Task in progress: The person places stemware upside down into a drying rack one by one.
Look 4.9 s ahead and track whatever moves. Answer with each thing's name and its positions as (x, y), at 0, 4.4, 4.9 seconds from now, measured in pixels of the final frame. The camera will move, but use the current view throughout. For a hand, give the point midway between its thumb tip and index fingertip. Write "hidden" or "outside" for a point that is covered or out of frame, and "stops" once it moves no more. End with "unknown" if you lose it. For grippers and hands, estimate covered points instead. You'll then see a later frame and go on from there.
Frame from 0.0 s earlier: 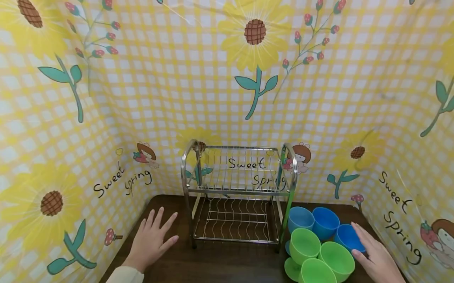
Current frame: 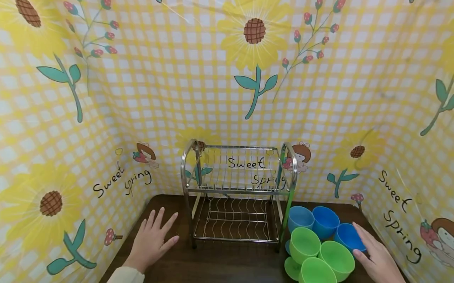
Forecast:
green plastic goblet: (317, 274) hidden (274, 268)
left hand: (173, 222) (247, 252) (251, 255)

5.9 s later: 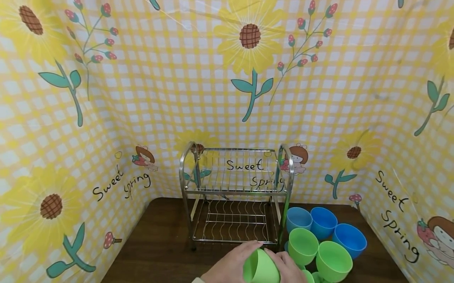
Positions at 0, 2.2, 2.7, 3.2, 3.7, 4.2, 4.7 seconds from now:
green plastic goblet: (265, 270) (268, 244) (273, 247) (276, 249) (274, 249) (274, 244) (278, 237)
left hand: (255, 261) (244, 248) (250, 250) (252, 254) (250, 253) (223, 234) (188, 217)
right hand: (254, 266) (280, 250) (285, 247) (279, 244) (275, 245) (272, 242) (275, 234)

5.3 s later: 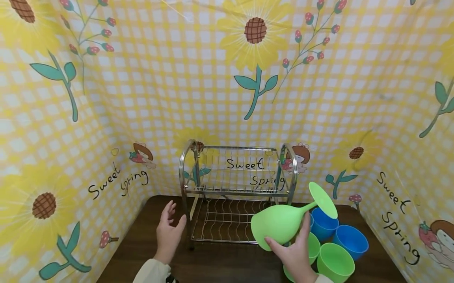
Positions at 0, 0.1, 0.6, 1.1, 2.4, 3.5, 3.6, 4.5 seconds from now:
green plastic goblet: (283, 222) (281, 221) (282, 209) (280, 191) (266, 159) (267, 162) (267, 163) (267, 168)
left hand: (172, 206) (173, 206) (175, 203) (181, 201) stops
right hand: (278, 218) (277, 217) (273, 204) (273, 188) (260, 156) (256, 161) (257, 161) (260, 163)

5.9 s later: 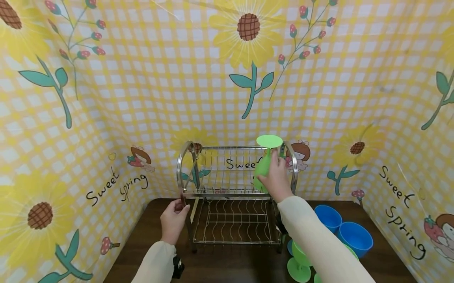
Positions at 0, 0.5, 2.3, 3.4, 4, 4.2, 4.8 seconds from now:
green plastic goblet: (350, 253) (350, 253) (339, 266) (336, 264) (324, 262) (318, 263) (289, 264)
left hand: (180, 202) (180, 203) (180, 203) (181, 203) (190, 210) (203, 215) (242, 244)
right hand: (258, 161) (260, 182) (333, 266) (329, 266) (321, 255) unknown

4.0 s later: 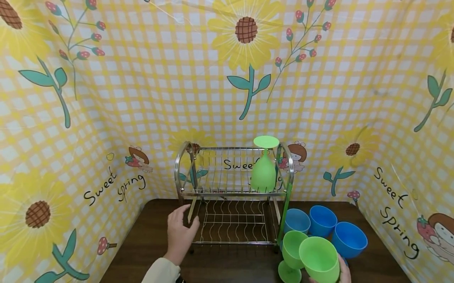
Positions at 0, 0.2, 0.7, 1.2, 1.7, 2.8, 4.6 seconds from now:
green plastic goblet: (320, 262) (313, 262) (285, 263) (260, 268) (260, 270) (261, 260) (269, 250)
left hand: (187, 210) (200, 215) (238, 243) (246, 259) (251, 261) (243, 256) (245, 262)

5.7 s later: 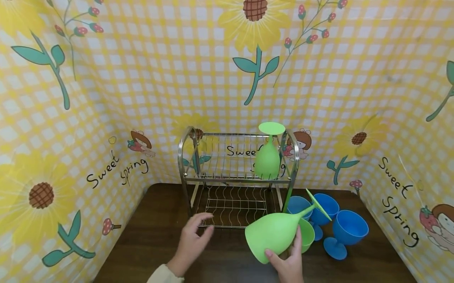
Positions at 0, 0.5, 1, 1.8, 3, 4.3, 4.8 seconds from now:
green plastic goblet: (277, 232) (271, 214) (257, 185) (244, 150) (237, 148) (238, 156) (239, 157)
left hand: (206, 219) (178, 203) (177, 191) (180, 186) stops
right hand: (272, 230) (266, 212) (251, 183) (236, 149) (231, 151) (232, 156) (235, 154)

